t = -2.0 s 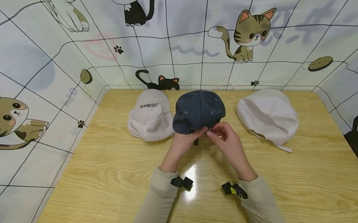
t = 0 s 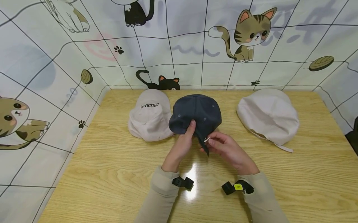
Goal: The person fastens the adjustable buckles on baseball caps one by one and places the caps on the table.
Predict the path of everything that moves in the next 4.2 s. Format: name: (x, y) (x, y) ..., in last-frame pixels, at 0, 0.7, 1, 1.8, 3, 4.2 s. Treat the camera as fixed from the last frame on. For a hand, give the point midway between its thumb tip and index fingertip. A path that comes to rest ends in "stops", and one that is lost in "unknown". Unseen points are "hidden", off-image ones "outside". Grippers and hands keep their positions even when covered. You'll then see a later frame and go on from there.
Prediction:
navy blue baseball cap: (196, 115) (197, 109) (196, 108) stops
left hand: (199, 119) (212, 131) (207, 125) (212, 130) (210, 128) (208, 126)
right hand: (211, 142) (217, 133) (217, 133) (218, 132) (219, 129) (216, 132)

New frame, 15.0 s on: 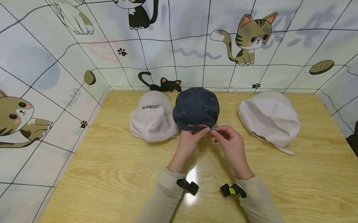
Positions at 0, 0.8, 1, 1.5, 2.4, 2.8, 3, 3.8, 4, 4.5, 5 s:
navy blue baseball cap: (196, 108) (196, 109) (196, 111) (196, 115) (197, 114) (196, 113) (195, 112) (194, 110) (195, 110) (199, 116) (204, 120)
left hand: (210, 127) (193, 122) (208, 130) (212, 136) (216, 134) (216, 133) (214, 131) (211, 131) (214, 132) (220, 136) (224, 142)
right hand: (216, 131) (217, 133) (218, 135) (213, 137) (214, 136) (215, 135) (215, 135) (220, 136) (220, 132) (222, 131) (226, 129)

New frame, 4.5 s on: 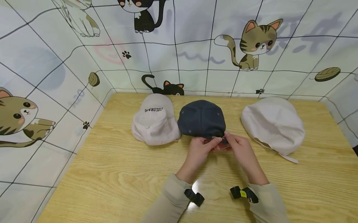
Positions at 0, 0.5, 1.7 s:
navy blue baseball cap: (201, 120) (207, 124) (219, 127)
left hand: (223, 141) (227, 148) (192, 124)
right hand: (225, 136) (229, 134) (245, 127)

